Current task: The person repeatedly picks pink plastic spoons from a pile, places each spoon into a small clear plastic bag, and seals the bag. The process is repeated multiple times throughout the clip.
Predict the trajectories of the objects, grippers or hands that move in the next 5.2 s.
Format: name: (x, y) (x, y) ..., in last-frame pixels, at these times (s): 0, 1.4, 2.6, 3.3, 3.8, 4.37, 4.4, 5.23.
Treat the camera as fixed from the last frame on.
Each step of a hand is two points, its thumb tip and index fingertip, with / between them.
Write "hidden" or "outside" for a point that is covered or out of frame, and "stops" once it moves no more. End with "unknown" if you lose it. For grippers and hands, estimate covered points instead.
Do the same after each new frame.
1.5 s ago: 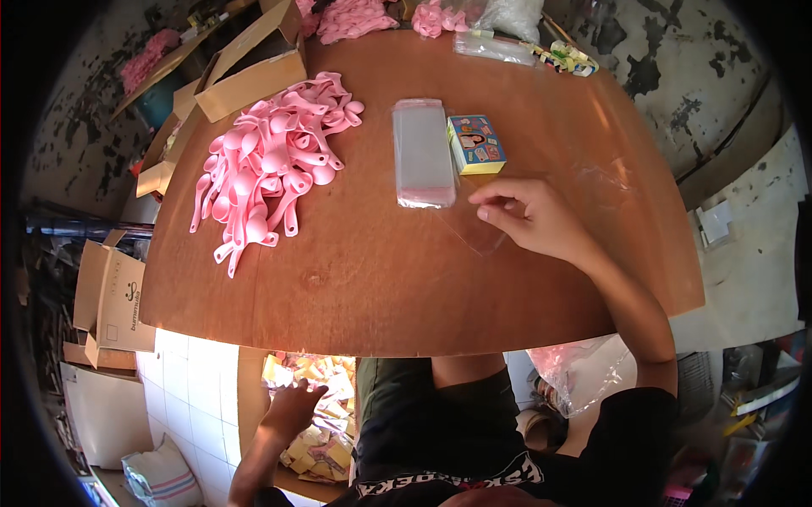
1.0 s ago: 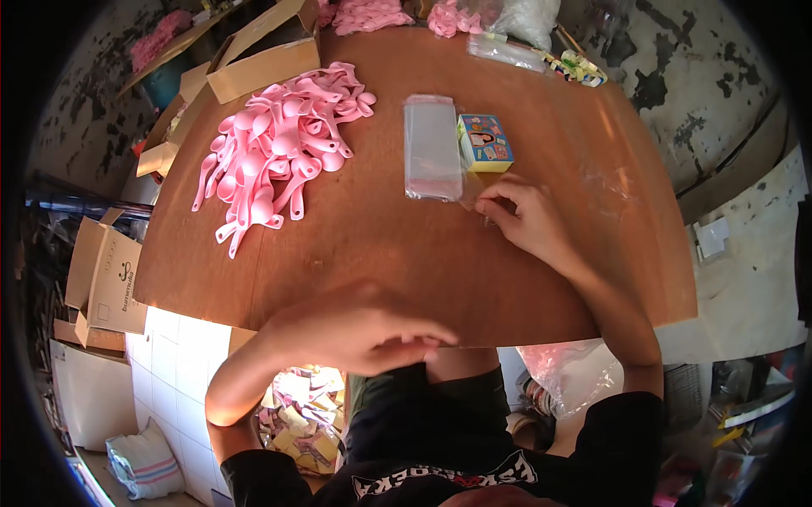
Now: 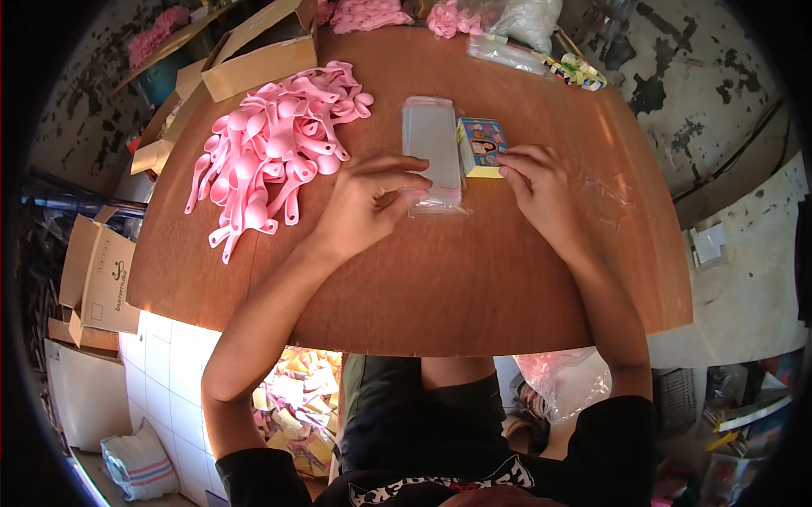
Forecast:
clear plastic bag: (431, 203) (436, 210) (404, 209) (382, 202) (392, 203) (424, 254) (424, 256) (436, 257)
printed card with yellow back: (483, 143) (429, 230) (400, 247) (389, 219) (394, 233) (415, 268) (414, 270) (420, 281)
pink plastic spoon: hidden hidden hidden (361, 136) (446, 153) (515, 157) (513, 158) (457, 213)
left hand: (412, 188)/(421, 180) (442, 220)/(445, 207) (429, 214)/(423, 182) (389, 179)/(381, 164) (414, 194)/(404, 168) (449, 246)/(453, 217) (450, 251)/(454, 220) (458, 240)/(460, 225)
right hand: (507, 168)/(506, 157) (472, 214)/(466, 198) (418, 127)/(403, 110) (341, 128)/(349, 133) (465, 159)/(448, 150) (533, 152)/(535, 132) (531, 152)/(536, 129) (487, 183)/(481, 165)

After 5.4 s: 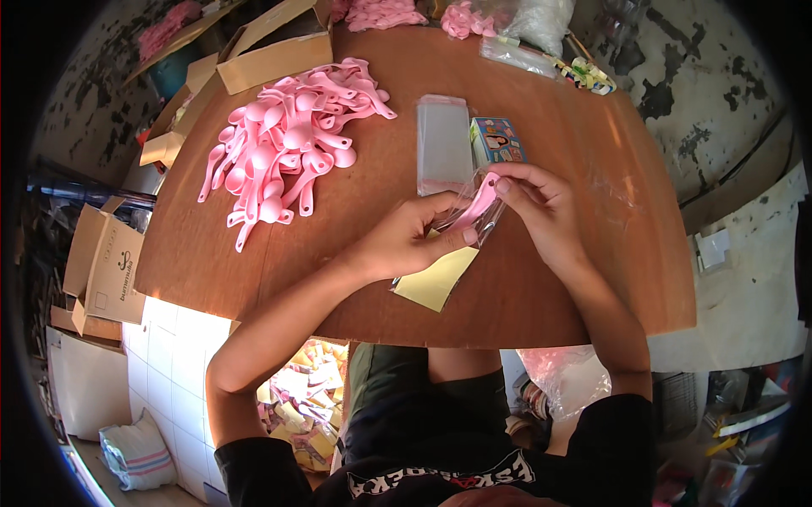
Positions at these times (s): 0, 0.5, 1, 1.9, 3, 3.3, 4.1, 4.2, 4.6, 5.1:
clear plastic bag: (449, 248) (485, 151) (451, 263) (461, 290) (461, 254) (465, 217) (449, 213) (450, 213) (458, 229) (467, 232)
printed card with yellow back: (435, 273) (483, 177) (433, 302) (429, 327) (441, 295) (454, 260) (445, 243) (449, 243) (456, 247) (465, 253)
pink plastic spoon: (473, 210) (473, 152) (435, 250) (446, 283) (441, 247) (444, 219) (432, 193) (433, 191) (444, 205) (447, 209)
left hand: (474, 236)/(478, 213) (442, 196)/(422, 138) (455, 208)/(466, 197) (469, 254)/(482, 233) (455, 213)/(458, 193) (438, 202)/(426, 140) (448, 195)/(457, 182) (447, 195)/(456, 184) (436, 186)/(455, 177) (436, 190)/(454, 175)
right hand: (501, 182)/(492, 169) (546, 139)/(537, 114) (494, 189)/(489, 173) (522, 217)/(527, 213) (559, 208)/(555, 196) (482, 197)/(477, 182) (483, 183)/(474, 173) (487, 191)/(479, 180) (493, 194)/(486, 183) (501, 193)/(492, 180)

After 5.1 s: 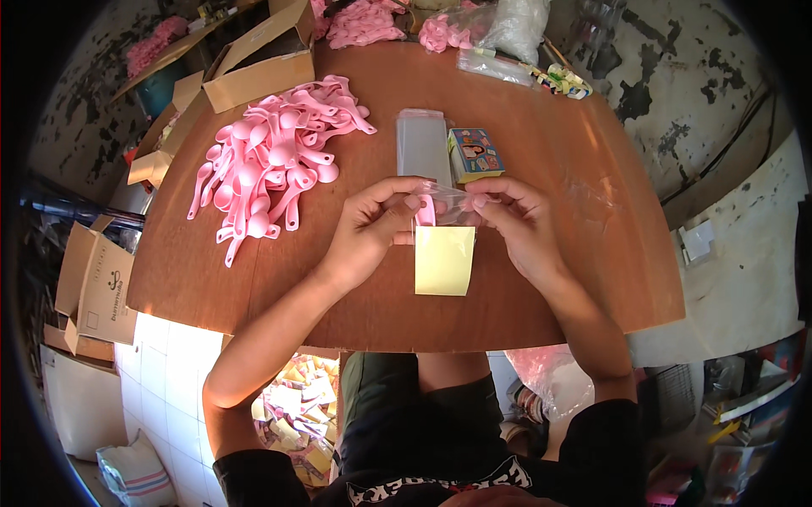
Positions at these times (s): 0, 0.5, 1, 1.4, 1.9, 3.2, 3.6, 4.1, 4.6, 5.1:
left hand: (413, 200)/(430, 185) (404, 209)/(427, 197) (400, 211)/(423, 204) (427, 232)/(429, 206) (333, 419)/(344, 395) (392, 191)/(405, 173) (398, 200)/(408, 178) (406, 204)/(409, 190) (417, 204)/(423, 173) (406, 183)/(409, 178)
right hand: (476, 199)/(467, 188) (478, 207)/(468, 203) (479, 212)/(467, 208) (466, 231)/(463, 209) (470, 213)/(466, 192) (444, 193)/(440, 184) (439, 199)/(451, 195) (443, 196)/(450, 192) (444, 197)/(446, 193) (488, 172)/(483, 158)

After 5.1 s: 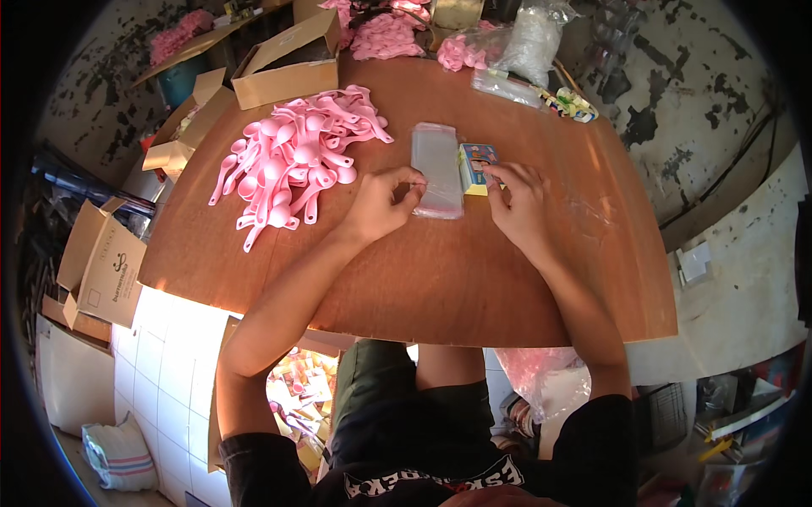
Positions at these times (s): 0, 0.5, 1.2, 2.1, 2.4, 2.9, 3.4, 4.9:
clear plastic bag: (435, 177) (436, 177) (436, 179) (429, 195) (434, 201) (431, 207) (418, 224) (433, 203)
printed card with yellow back: (480, 166) (479, 167) (493, 173) (457, 197) (443, 214) (437, 214) (438, 215) (419, 229)
pink plastic spoon: hidden hidden hidden hidden hidden hidden (377, 128) (400, 127)
left hand: (417, 190)/(420, 186) (417, 188)/(419, 185) (427, 185)/(430, 171) (439, 203)/(440, 171) (446, 208)/(447, 177) (447, 201)/(448, 175) (446, 213)/(450, 191) (451, 207)/(453, 164)
right hand: (492, 185)/(488, 172) (490, 191)/(490, 179) (527, 172)/(528, 167) (489, 183)/(492, 178) (472, 203)/(467, 193) (468, 205)/(462, 193) (473, 206)/(466, 195) (435, 120)/(436, 112)

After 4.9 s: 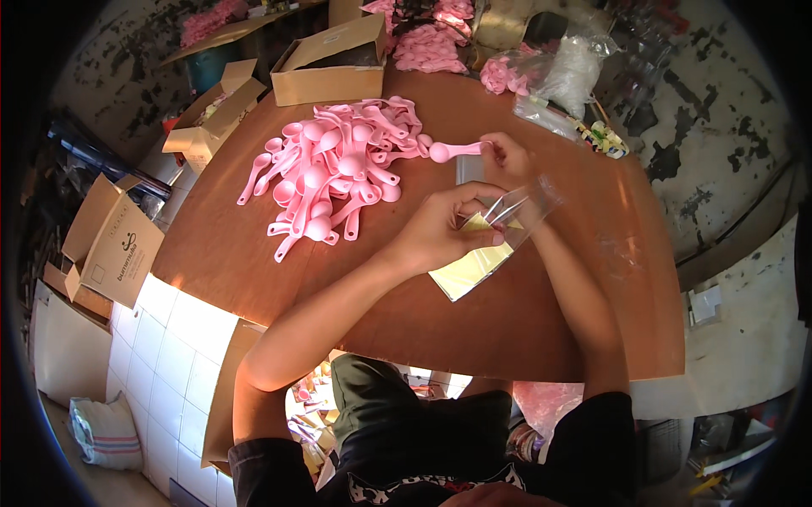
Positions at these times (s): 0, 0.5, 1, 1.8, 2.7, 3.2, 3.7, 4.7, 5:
clear plastic bag: (492, 238) (489, 236) (490, 237) (511, 230) (503, 272) (491, 253) (498, 251) (506, 255) (505, 266)
printed card with yellow back: (469, 260) (470, 256) (472, 256) (504, 259) (476, 308) (481, 273) (490, 269) (502, 275) (499, 282)
pink plastic spoon: (458, 151) (579, 171) (537, 202) (526, 233) (537, 273) (514, 247) (512, 242) (508, 234) (517, 242)
left hand: (504, 242)/(509, 198) (496, 241)/(501, 192) (497, 237)/(498, 186) (512, 240)/(510, 181) (497, 245)/(506, 225) (490, 217)/(491, 192) (496, 227)/(498, 216) (505, 242)/(511, 221) (493, 226)/(504, 217)
right hand: (488, 146)/(489, 137) (613, 151)/(611, 143) (553, 173)/(553, 166) (538, 203)/(529, 196) (571, 205)/(565, 214) (627, 260)/(625, 257) (545, 260)/(551, 223) (533, 233)/(526, 222) (537, 234)/(532, 223)

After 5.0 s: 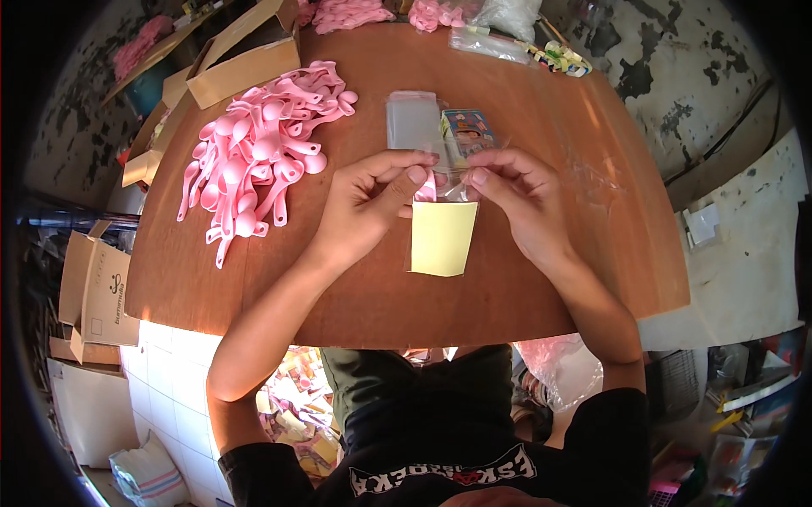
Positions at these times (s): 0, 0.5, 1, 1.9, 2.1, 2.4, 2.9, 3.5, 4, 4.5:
clear plastic bag: (445, 218) (447, 230) (427, 231) hidden hidden hidden hidden hidden hidden hidden
printed card with yellow back: (443, 238) (444, 246) (424, 249) hidden hidden hidden hidden hidden hidden hidden
pink plastic spoon: (425, 193) (426, 199) (407, 193) hidden hidden hidden hidden hidden hidden hidden
left hand: (419, 174)/(434, 161) (405, 182)/(429, 179) (407, 227)/(413, 185) (407, 487)/(395, 501) outside outside (414, 271)/(414, 259) (383, 203)/(407, 173) (391, 184)/(404, 154) (392, 156)/(392, 143)
right hand: (477, 172)/(470, 160) (486, 189)/(474, 183) (468, 211)/(469, 171) (460, 200)/(456, 185) (464, 198)/(460, 187) (461, 195)/(457, 185) (425, 179)/(429, 175) (436, 168)/(437, 172) (428, 174)/(431, 173) (492, 161)/(488, 145)

